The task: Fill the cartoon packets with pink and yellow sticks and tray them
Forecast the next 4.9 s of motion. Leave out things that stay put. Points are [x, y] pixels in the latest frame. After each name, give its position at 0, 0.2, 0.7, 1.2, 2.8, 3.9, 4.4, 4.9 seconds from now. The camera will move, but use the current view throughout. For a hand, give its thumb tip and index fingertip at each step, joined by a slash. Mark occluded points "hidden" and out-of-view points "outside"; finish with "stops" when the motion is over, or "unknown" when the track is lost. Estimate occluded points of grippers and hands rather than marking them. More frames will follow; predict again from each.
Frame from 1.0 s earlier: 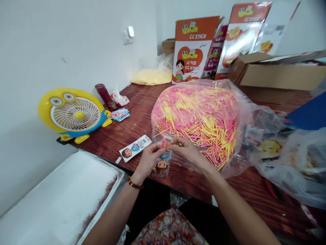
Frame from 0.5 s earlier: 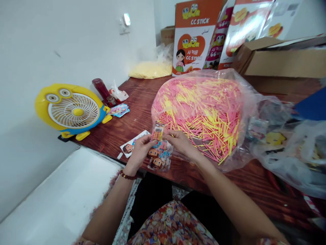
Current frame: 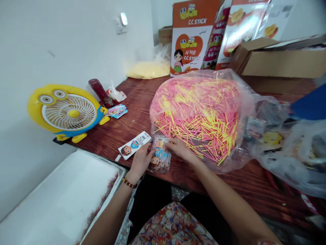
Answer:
clear cartoon packet: [134, 146] [134, 146] [134, 146] [134, 146] [138, 141] [131, 139] [174, 162] [189, 166]
bunch of pink and yellow sticks: hidden hidden hidden hidden [197, 132] [193, 135] [199, 134] [197, 142]
left hand: [154, 149]/[153, 145] [151, 149]/[150, 144] [145, 145]/[144, 141] [134, 139]/[130, 135] [139, 136]/[136, 135] [131, 130]/[127, 129] [174, 146]/[170, 149] [187, 152]/[183, 154]
right hand: [166, 145]/[167, 149] [180, 143]/[180, 147] [193, 143]/[194, 142] [187, 142]/[185, 141] [192, 134]/[192, 133] [191, 135]/[189, 137] [199, 127]/[197, 127] [194, 144]/[193, 147]

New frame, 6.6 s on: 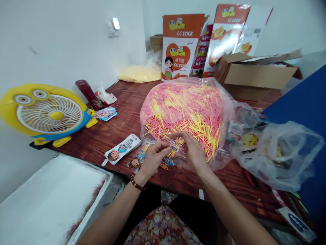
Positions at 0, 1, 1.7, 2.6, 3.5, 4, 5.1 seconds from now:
clear cartoon packet: [171, 154] [161, 148] [160, 152] hidden [151, 149] [148, 156] [146, 158]
bunch of pink and yellow sticks: [176, 146] [163, 141] [164, 147] hidden [153, 143] [149, 149] [149, 150]
single pink stick: hidden hidden [164, 138] [181, 123] hidden hidden hidden
left hand: [172, 148]/[172, 149] [165, 146]/[167, 141] [165, 152]/[166, 151] unknown
right hand: [182, 134]/[171, 136] [169, 135]/[169, 137] [166, 136]/[169, 142] [181, 113]/[183, 116] [156, 139]/[160, 143] [153, 144]/[159, 149] [176, 136]/[175, 136]

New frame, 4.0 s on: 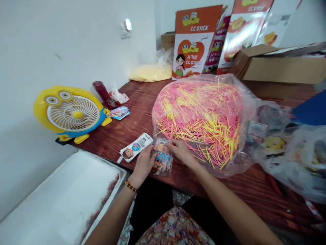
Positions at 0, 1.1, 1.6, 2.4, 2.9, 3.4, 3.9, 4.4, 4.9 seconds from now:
clear cartoon packet: [136, 147] [136, 147] [136, 146] [164, 158] [175, 166] [186, 168] [182, 170] [181, 171] [182, 173]
bunch of pink and yellow sticks: hidden hidden [197, 129] [194, 138] [202, 140] [205, 139] [198, 144] [191, 148] [193, 149]
left hand: [155, 153]/[155, 146] [137, 141]/[136, 140] [135, 137]/[133, 137] [159, 146]/[156, 146] [173, 153]/[170, 151] [184, 155]/[180, 156] [184, 157]/[180, 161] [184, 159]/[178, 164] [184, 161]/[180, 166]
right hand: [166, 144]/[172, 149] [189, 136]/[188, 136] [192, 132]/[193, 134] [191, 140]/[191, 141] [198, 139]/[194, 139] [202, 138]/[197, 138] [194, 146]/[193, 149] [191, 152]/[187, 151] [191, 153]/[189, 156]

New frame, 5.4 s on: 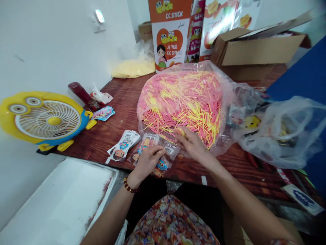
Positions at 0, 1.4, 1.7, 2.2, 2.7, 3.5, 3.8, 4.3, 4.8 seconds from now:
clear cartoon packet: [165, 160] [169, 154] [167, 150] [165, 141] [166, 145] [164, 151] [150, 150] [146, 151] [146, 151]
bunch of pink and yellow sticks: [180, 134] [178, 135] [168, 146] [166, 136] [166, 139] [165, 146] [150, 144] stops
left hand: [166, 150]/[164, 158] [167, 145]/[169, 149] [168, 140]/[168, 144] [161, 135]/[164, 133] [167, 141]/[165, 141] [166, 149]/[165, 147] [145, 150]/[144, 142] [133, 148]/[134, 144] [125, 141]/[121, 139]
right hand: [176, 135]/[176, 137] [174, 133]/[166, 129] [170, 134]/[163, 127] [173, 132]/[173, 135] [171, 128]/[173, 131] [165, 142]/[167, 143] [154, 141]/[158, 143] [170, 134]/[167, 134] [200, 144]/[202, 143]

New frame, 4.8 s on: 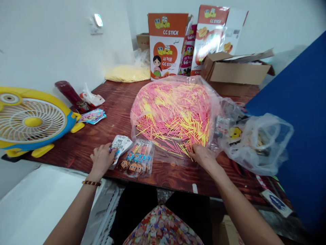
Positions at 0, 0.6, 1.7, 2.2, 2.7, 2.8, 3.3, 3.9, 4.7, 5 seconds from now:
clear cartoon packet: [119, 148] [119, 148] hidden [114, 151] [108, 145] [110, 145] [153, 173] [160, 172] [149, 175] [152, 175]
bunch of pink and yellow sticks: hidden hidden hidden [176, 136] [176, 137] [174, 139] [178, 136] [184, 140] [178, 135] [179, 138]
right hand: [190, 152]/[193, 151] [184, 150]/[184, 147] [174, 140]/[172, 141] [171, 137]/[171, 137] [172, 139]/[171, 139] [171, 139]/[171, 140] [174, 137]/[171, 139] [181, 134]/[179, 134] [175, 137]/[174, 138] [176, 135]/[174, 134]

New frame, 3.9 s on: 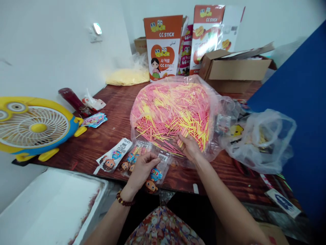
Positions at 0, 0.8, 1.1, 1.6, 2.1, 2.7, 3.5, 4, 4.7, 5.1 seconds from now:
clear cartoon packet: [157, 173] [147, 176] [150, 175] [153, 172] [152, 175] [156, 167] [151, 154] [142, 158] [138, 159] [138, 159]
bunch of pink and yellow sticks: [182, 140] [178, 135] [178, 138] [172, 137] [161, 145] [169, 142] [153, 151] [145, 151] [140, 151] [140, 151]
left hand: [160, 159]/[157, 163] [150, 160]/[147, 165] [153, 160]/[150, 165] [156, 157]/[153, 162] [156, 160]/[153, 168] [155, 159]/[158, 162] [148, 150]/[152, 149] [137, 147]/[143, 147] [129, 155]/[129, 147] [116, 150]/[113, 147]
right hand: [179, 134]/[178, 134] [174, 137]/[174, 138] [174, 135]/[173, 134] [167, 139]/[167, 140] [160, 148]/[160, 152] [167, 137]/[165, 136] [159, 147]/[157, 146] [149, 141]/[151, 144] [156, 137]/[157, 141] [169, 148]/[172, 146]

